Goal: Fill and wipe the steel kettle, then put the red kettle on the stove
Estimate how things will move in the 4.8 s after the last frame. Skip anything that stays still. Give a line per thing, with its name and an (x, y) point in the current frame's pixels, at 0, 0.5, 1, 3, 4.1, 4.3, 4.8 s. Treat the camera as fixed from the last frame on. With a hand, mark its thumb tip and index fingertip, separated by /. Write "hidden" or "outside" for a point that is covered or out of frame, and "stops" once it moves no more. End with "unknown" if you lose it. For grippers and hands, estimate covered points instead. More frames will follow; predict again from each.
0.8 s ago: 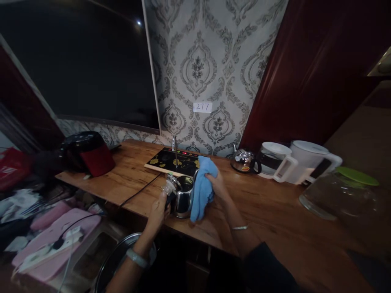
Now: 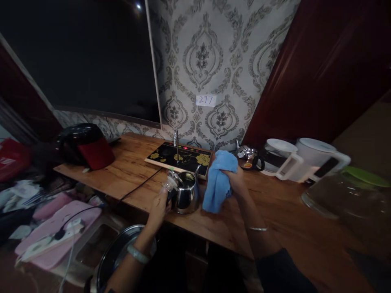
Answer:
steel kettle with black handle and hinged lid: (185, 193) (181, 194) (186, 187) hidden (185, 192) (185, 193) (190, 201)
blue cloth: (219, 180) (196, 207) (187, 209) (192, 225) (139, 212) (146, 198) (161, 187)
right hand: (219, 167)/(221, 161) (193, 201)/(194, 183) (187, 219)/(176, 206) (190, 226)/(188, 214) (183, 223)/(184, 209) (175, 216)/(179, 203) (195, 214)/(196, 223)

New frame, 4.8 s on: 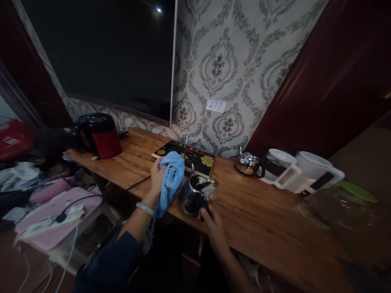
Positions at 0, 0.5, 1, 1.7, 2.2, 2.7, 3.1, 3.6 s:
steel kettle with black handle and hinged lid: (196, 195) (203, 196) (203, 192) (198, 198) (205, 194) (201, 196) (202, 196) (199, 193)
blue cloth: (170, 179) (181, 193) (184, 213) (133, 165) (130, 171) stops
left hand: (167, 164)/(167, 160) (188, 186)/(183, 177) (190, 217)/(196, 210) (143, 155)/(136, 144) (207, 185)/(210, 179) (197, 180)/(198, 172) (199, 186)/(201, 176) (195, 189)/(191, 174)
right hand: (201, 207)/(200, 216) (210, 209)/(207, 219) (210, 209)/(208, 219) (209, 208)/(205, 217) (210, 209)/(206, 216) (210, 208)/(206, 217) (210, 208)/(206, 217) (208, 201)/(206, 208)

